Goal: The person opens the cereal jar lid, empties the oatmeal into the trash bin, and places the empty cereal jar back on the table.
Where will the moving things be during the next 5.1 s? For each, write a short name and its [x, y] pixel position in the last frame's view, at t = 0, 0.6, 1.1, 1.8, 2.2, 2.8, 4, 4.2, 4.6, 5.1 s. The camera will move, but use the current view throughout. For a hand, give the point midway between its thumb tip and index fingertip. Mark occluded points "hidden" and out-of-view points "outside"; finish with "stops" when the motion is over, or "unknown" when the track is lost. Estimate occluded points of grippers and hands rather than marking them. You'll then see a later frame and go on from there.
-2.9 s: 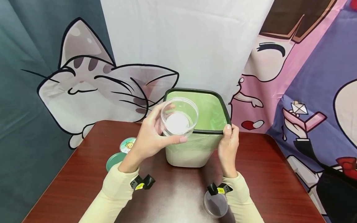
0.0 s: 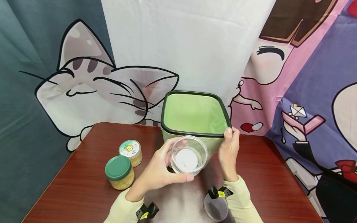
empty clear plastic jar: [189, 156] [190, 168] [190, 175] [192, 191] [191, 193] [191, 197] [192, 200] [192, 200] [192, 201] [194, 204]
left hand: [187, 159] [188, 172] [188, 181] [191, 196] [190, 199] [190, 202] [189, 207] [189, 207] [188, 206] [182, 203]

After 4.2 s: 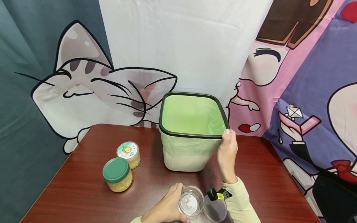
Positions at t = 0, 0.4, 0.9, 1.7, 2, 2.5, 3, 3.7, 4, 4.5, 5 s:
empty clear plastic jar: [191, 201] [191, 202] [196, 209] stops
large clear jar of yellow cereal: [119, 180] [119, 180] [119, 180] [119, 180] [119, 180] [120, 180] [120, 180] [120, 179] [120, 179] [120, 183] [134, 185]
green jar lid: [115, 170] [115, 170] [115, 170] [115, 170] [115, 170] [116, 170] [116, 170] [116, 169] [116, 170] [118, 173] [137, 176]
left hand: [187, 208] [187, 208] [181, 204] [124, 182] [109, 180] [109, 181] [114, 178] [117, 176] [117, 176] [118, 179] [136, 180]
right hand: [226, 130] [226, 130] [225, 131] [224, 142] [219, 147] [211, 155] [195, 164] [181, 173] [176, 176] [170, 179] [167, 181]

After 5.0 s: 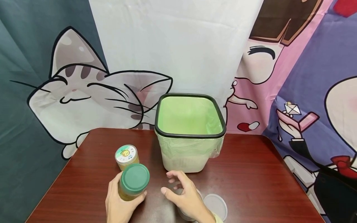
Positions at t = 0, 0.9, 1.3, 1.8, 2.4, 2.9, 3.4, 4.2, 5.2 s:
large clear jar of yellow cereal: [131, 188] [157, 189] [161, 189] [165, 191] [168, 186] [170, 186] stops
green jar lid: [135, 178] [167, 184] [172, 184] [177, 185] [181, 178] [183, 180] stops
left hand: [134, 183] [162, 189] [167, 189] [170, 190] [174, 186] [177, 189] [176, 188] stops
right hand: [164, 183] [165, 184] [169, 182] [170, 183] [174, 179] [176, 184] [175, 184] [177, 186] [176, 182]

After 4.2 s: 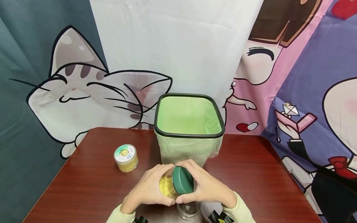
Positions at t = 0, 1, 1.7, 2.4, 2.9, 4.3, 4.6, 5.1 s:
right hand: [176, 185] [175, 181] [178, 175] [176, 178] [176, 183] [175, 181] [177, 177] [176, 178]

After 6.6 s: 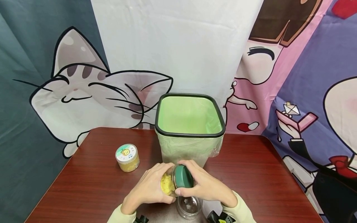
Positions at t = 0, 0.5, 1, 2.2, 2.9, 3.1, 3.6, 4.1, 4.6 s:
large clear jar of yellow cereal: [170, 183] [171, 183] [171, 181] [168, 182] [167, 182] [166, 181] [165, 179] [165, 178] [164, 176]
green jar lid: [184, 177] [187, 177] [194, 177] [220, 183] [231, 191] [231, 192] [233, 195] [235, 196] [236, 197]
left hand: [175, 184] [175, 184] [173, 184] [168, 185] [167, 185] [167, 185] [167, 183] [166, 182] [165, 180]
right hand: [176, 179] [179, 177] [187, 177] [215, 184] [227, 191] [226, 193] [228, 195] [229, 188] [225, 156]

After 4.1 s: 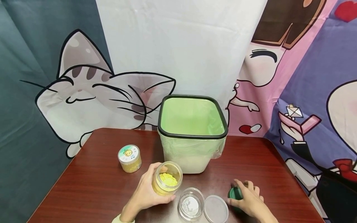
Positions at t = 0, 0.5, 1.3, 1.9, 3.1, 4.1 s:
large clear jar of yellow cereal: [167, 178] [167, 177] [164, 172] [165, 167] [167, 156] [161, 144]
left hand: [168, 183] [168, 180] [166, 174] [166, 169] [168, 158] [163, 145]
right hand: [231, 190] [227, 158] [225, 134] [225, 128] stops

